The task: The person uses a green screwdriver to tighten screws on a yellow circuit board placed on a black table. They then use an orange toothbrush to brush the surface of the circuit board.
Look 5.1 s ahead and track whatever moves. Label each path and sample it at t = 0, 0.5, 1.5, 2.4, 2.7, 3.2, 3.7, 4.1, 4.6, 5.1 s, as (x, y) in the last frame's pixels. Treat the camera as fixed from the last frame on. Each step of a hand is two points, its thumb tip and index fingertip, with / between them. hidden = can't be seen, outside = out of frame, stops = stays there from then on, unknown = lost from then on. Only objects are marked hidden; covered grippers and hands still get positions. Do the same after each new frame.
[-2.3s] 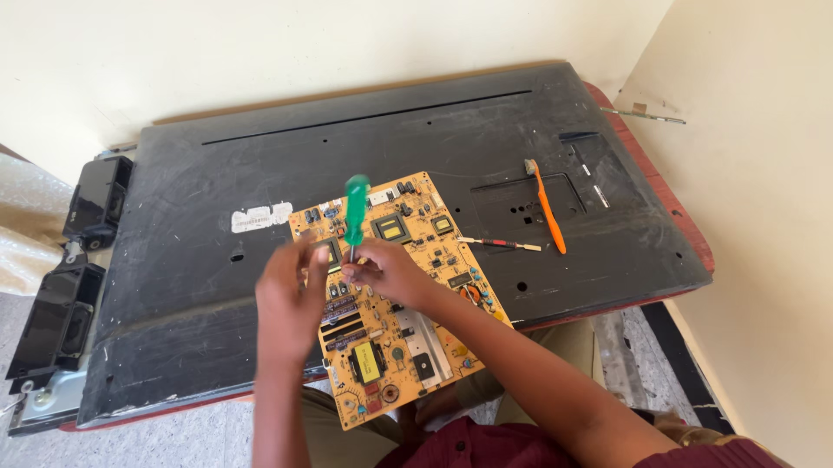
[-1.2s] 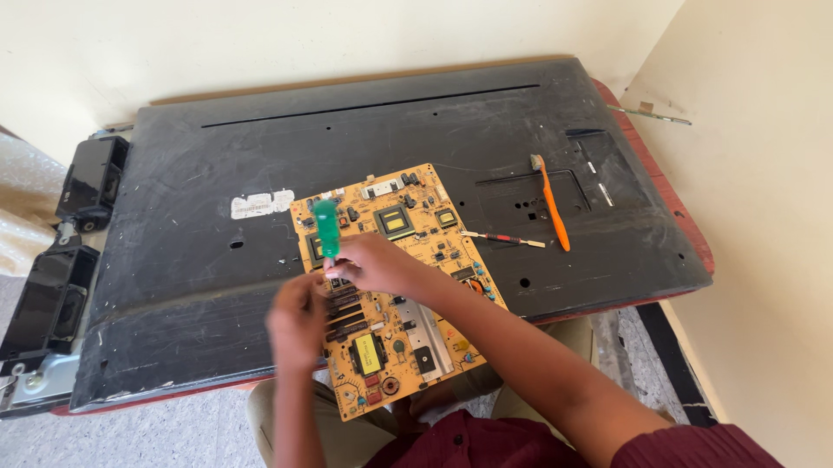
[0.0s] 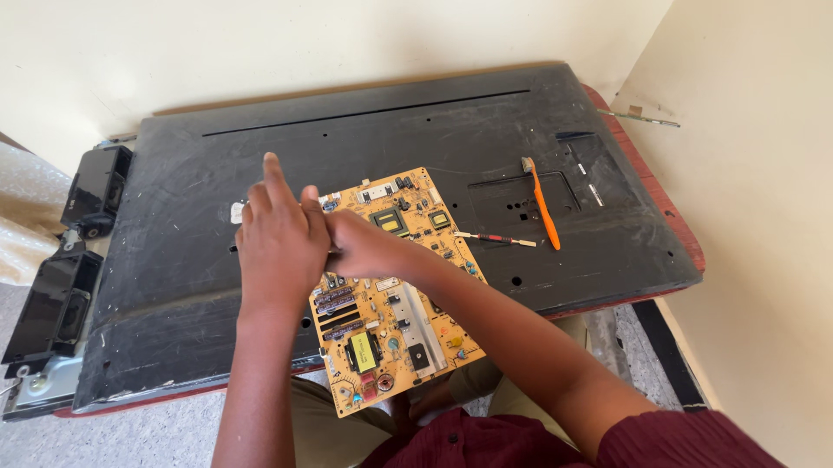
green-handled screwdriver: hidden hidden hidden hidden hidden (322, 258) (319, 245) (317, 236) (310, 226) (303, 215)
left hand: (310, 194)/(264, 160) (297, 200)/(245, 205) (318, 230)/(303, 226) (260, 208)/(252, 188) (268, 207)/(289, 211) (319, 180)/(338, 201) (273, 193)/(301, 196) (279, 158)/(310, 173) (284, 187)/(292, 185) (312, 169)/(306, 183)
right hand: (320, 266)/(310, 250) (311, 259)/(308, 250) (317, 274)/(311, 264) (315, 281)/(304, 262) (306, 283)/(297, 267) (324, 288)/(322, 282) (334, 282)/(331, 276) (336, 281)/(341, 281) (333, 288)/(333, 277) (325, 280)/(338, 283)

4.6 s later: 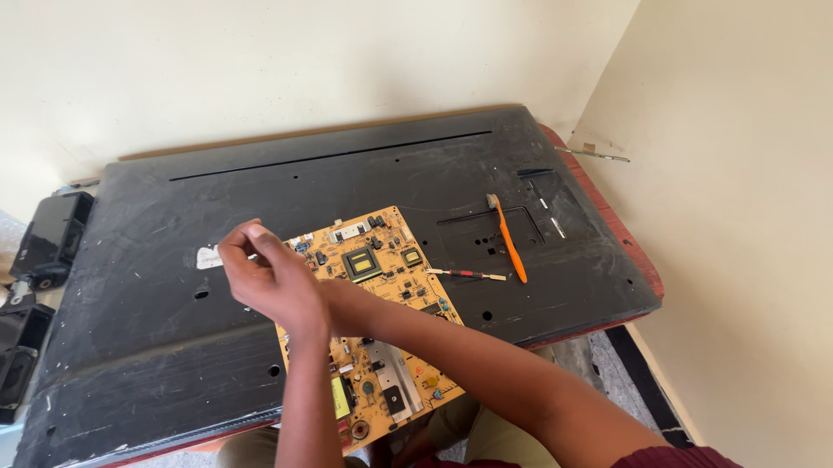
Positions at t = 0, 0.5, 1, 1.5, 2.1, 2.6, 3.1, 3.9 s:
green-handled screwdriver: (281, 266) (274, 256) (305, 254) (326, 254) (329, 251) (329, 253) (316, 267) (314, 258)
left hand: (252, 230)/(261, 228) (281, 213)/(275, 226) (279, 263)/(230, 216) (306, 333)/(298, 331) (298, 328)/(298, 325) (300, 332)/(297, 329) (299, 333)/(293, 330) (331, 245)/(301, 231)
right hand: (306, 327)/(306, 316) (297, 319)/(311, 321) (295, 307)/(298, 305) (312, 304)/(312, 305) (315, 301)/(312, 302) (313, 303)/(315, 304) (305, 313)/(310, 314) (315, 322)/(302, 310)

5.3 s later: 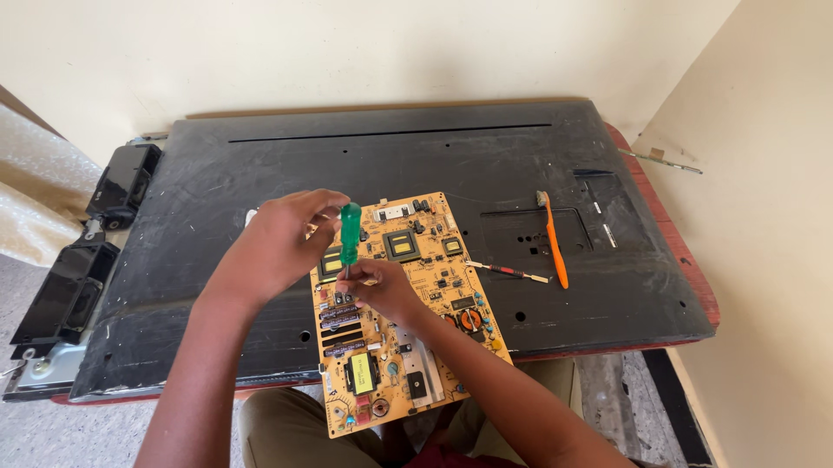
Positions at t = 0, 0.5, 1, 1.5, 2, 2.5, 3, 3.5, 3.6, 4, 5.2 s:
green-handled screwdriver: (349, 244) (342, 239) (339, 243) (341, 247) (339, 263) (341, 269) (336, 271) hidden hidden hidden (459, 261)
left hand: (333, 227)/(344, 201) (321, 222)/(325, 194) (352, 222)/(354, 178) (346, 226)/(356, 202) (343, 212)/(311, 236) (348, 243)/(342, 241) (328, 262)/(343, 255) (341, 285)/(356, 278) (338, 289)/(356, 280) (336, 282)/(358, 277) (298, 283)/(288, 262)
right hand: (337, 289)/(339, 283) (341, 285)/(338, 279) (340, 287)/(337, 280) (339, 286)/(339, 281) (337, 293)/(350, 289) (334, 298)/(353, 290) (336, 298)/(351, 291) (344, 295)/(347, 288) (345, 294)/(349, 287) (343, 294)/(351, 288) (394, 244)/(392, 244)

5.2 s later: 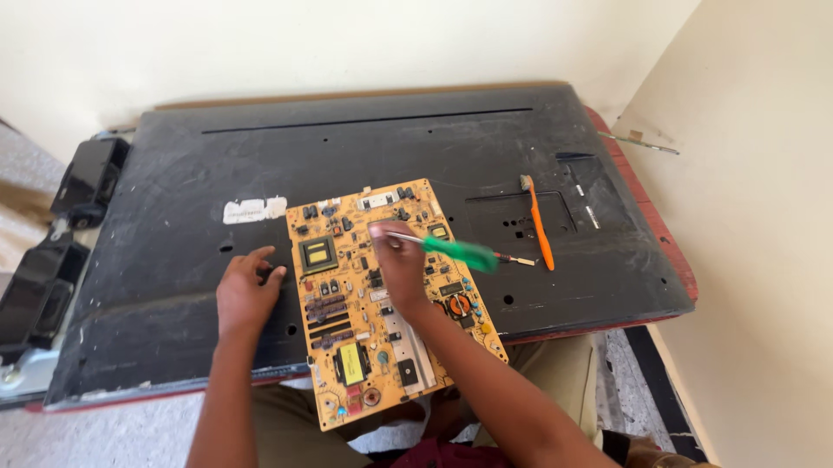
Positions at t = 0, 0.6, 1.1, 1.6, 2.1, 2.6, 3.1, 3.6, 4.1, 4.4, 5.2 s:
green-handled screwdriver: (445, 248) (594, 330) (525, 357) (500, 388) (494, 381) (498, 382) (494, 378) (492, 374) (491, 378) stops
yellow circuit board: (387, 299) (387, 299) (387, 299) (387, 299) (387, 299) (387, 299) (387, 299) (387, 299) (387, 299) (378, 283) (381, 294)
left hand: (281, 274)/(269, 253) (278, 262)/(276, 260) (243, 275)/(244, 277) (418, 382)/(409, 358) (419, 384)/(413, 365) (419, 385)/(412, 367) (420, 384)/(399, 348) (419, 381)/(400, 346) (418, 378)/(402, 361) stops
right hand: (379, 232)/(377, 232) (514, 304)/(506, 304) (448, 356)/(444, 352) (432, 373)/(428, 363) (436, 371)/(436, 362) (438, 374)/(440, 366) stops

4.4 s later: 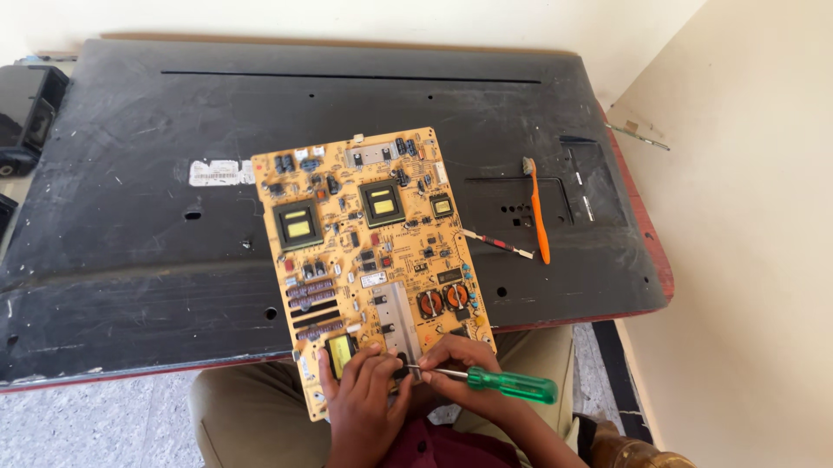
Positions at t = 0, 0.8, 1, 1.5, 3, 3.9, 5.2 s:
green-handled screwdriver: (488, 381) (493, 385) (491, 384) (486, 383) (446, 309) hidden (392, 302)
yellow circuit board: (372, 270) (377, 283) (378, 280) (378, 275) (378, 275) (389, 274) (389, 274)
left hand: (407, 377)/(395, 363) (408, 378)/(395, 361) (408, 379)/(398, 358) (406, 374)/(396, 344) (403, 372)/(392, 333) (488, 305)/(442, 290) (422, 324)/(400, 268)
right hand: (427, 376)/(428, 369) (428, 377)/(431, 370) (425, 376)/(429, 369) (421, 372)/(426, 364) (402, 354)/(406, 348) (414, 356)/(401, 343) (391, 358)/(402, 345)

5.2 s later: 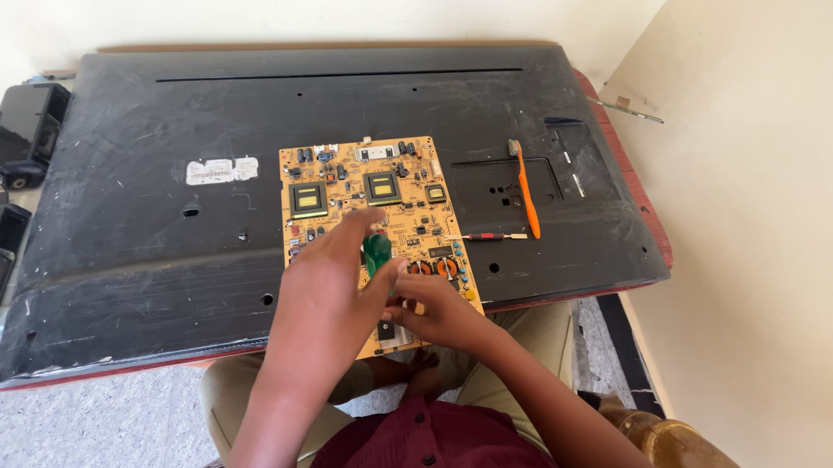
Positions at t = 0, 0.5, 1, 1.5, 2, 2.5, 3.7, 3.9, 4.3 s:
green-handled screwdriver: (377, 257) (379, 261) (385, 278) (390, 273) (395, 269) (401, 264) (510, 299) (466, 359) (471, 353)
left hand: (401, 266)/(377, 215) (398, 267)/(375, 225) (389, 281)/(392, 234) (408, 263)/(402, 252) (427, 232)/(376, 245) (413, 278)/(398, 229) (315, 205)/(317, 200) (363, 196)/(360, 195) (369, 215)/(369, 212)
right hand: (384, 317)/(394, 305) (387, 321)/(390, 306) (395, 323)/(385, 304) (384, 322)/(382, 299) (379, 296)/(386, 261) (385, 306)/(382, 261) (435, 282)/(424, 283) (430, 285)/(419, 287) (428, 282)/(416, 292)

